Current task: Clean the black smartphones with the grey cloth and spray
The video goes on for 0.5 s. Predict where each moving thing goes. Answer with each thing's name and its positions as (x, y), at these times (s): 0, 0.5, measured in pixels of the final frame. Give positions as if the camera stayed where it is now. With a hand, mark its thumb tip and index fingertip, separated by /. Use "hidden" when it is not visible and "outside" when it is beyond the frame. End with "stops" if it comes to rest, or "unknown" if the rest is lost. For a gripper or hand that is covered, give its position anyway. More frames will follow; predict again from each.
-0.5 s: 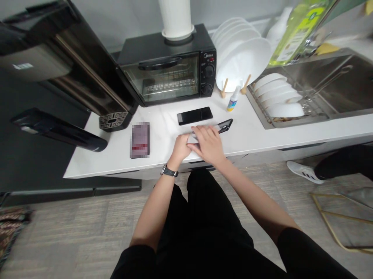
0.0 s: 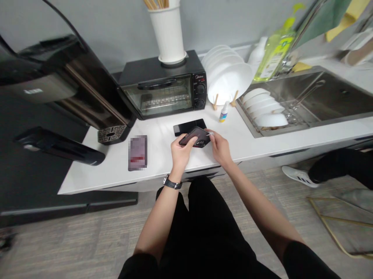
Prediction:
grey cloth: (210, 134) (201, 132)
left hand: (192, 135)/(191, 137) (202, 137)/(202, 147)
right hand: (209, 136)/(203, 133) (205, 131)/(194, 121)

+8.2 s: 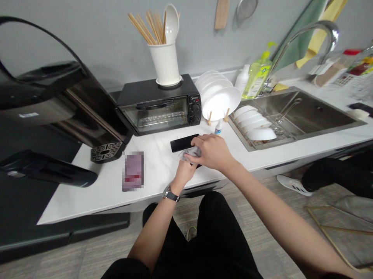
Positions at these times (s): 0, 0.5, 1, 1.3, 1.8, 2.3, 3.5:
grey cloth: (191, 153) (184, 159) (190, 162) (206, 152) (199, 155) (179, 176) (193, 157)
left hand: (194, 162)/(196, 163) (195, 159)/(197, 163) (192, 164)/(193, 165) (193, 166)/(195, 166) (192, 166)/(195, 168) (193, 165)/(193, 169) (189, 166)/(193, 171)
right hand: (185, 157)/(190, 153) (185, 157)/(186, 156) (190, 163)/(187, 156) (199, 159)/(197, 152) (197, 166)/(193, 154) (180, 178)/(181, 160) (180, 169)/(179, 161)

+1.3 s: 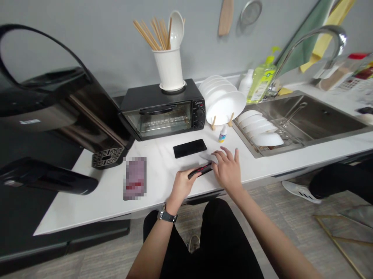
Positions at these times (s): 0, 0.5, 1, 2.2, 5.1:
grey cloth: (210, 158) (203, 162) (182, 184) (197, 163) (215, 163)
left hand: (196, 173)/(199, 173) (196, 173)/(198, 175) (196, 172)/(197, 176) (192, 173)/(196, 178) (206, 169)/(207, 168)
right hand: (203, 166)/(200, 158) (201, 173)/(196, 160) (184, 186)/(184, 167) (183, 176)/(182, 167) (225, 158)/(212, 158)

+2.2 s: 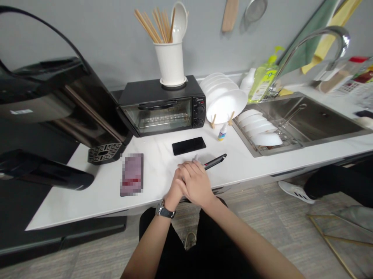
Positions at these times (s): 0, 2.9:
grey cloth: (197, 160) (215, 161)
left hand: (192, 170)/(195, 175) (206, 166)/(207, 165)
right hand: (183, 173)/(182, 164) (226, 156)/(213, 156)

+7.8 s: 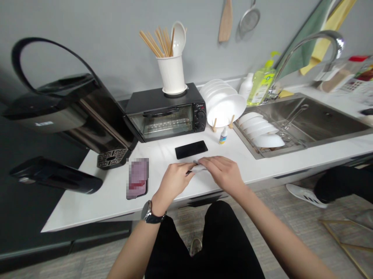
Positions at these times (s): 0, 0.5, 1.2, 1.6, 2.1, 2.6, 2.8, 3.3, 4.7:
black smartphone with white sticker: (193, 169) (203, 176) (199, 174) stops
grey cloth: (199, 167) (232, 169) (190, 176) (207, 169) (199, 178) (190, 178) (210, 173) (192, 180) (199, 169)
left hand: (193, 170)/(198, 169) (198, 193)/(197, 173) (181, 182)/(179, 160) (191, 187)/(185, 160) (191, 187)/(179, 159) (184, 184)/(178, 160) (192, 188)/(180, 158) (189, 186)/(179, 159) (192, 187)/(180, 159)
right hand: (207, 166)/(196, 161) (243, 167)/(231, 160) (182, 191)/(175, 179) (214, 174)/(209, 164) (203, 192)/(197, 177) (181, 196)/(177, 180) (210, 188)/(207, 173) (196, 195)/(189, 179) (197, 176)/(198, 162)

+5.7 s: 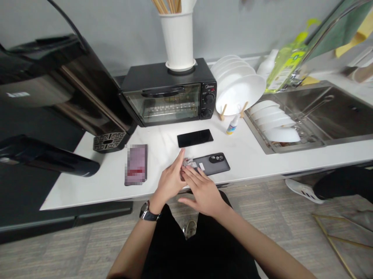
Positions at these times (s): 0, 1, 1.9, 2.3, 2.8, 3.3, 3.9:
grey cloth: (189, 165) (220, 168) (218, 154) (192, 163) (196, 158) (218, 162) (202, 167)
left hand: (187, 176)/(182, 148) (194, 179)/(184, 148) (194, 179)/(184, 148) (189, 178)/(183, 149) (190, 176)/(184, 148) (194, 179)/(185, 148) (194, 180)/(183, 148)
right hand: (174, 201)/(179, 172) (217, 187)/(216, 168) (209, 174)/(213, 157) (186, 196)/(183, 177) (181, 184)/(188, 161) (217, 186)/(223, 165) (202, 196)/(204, 174)

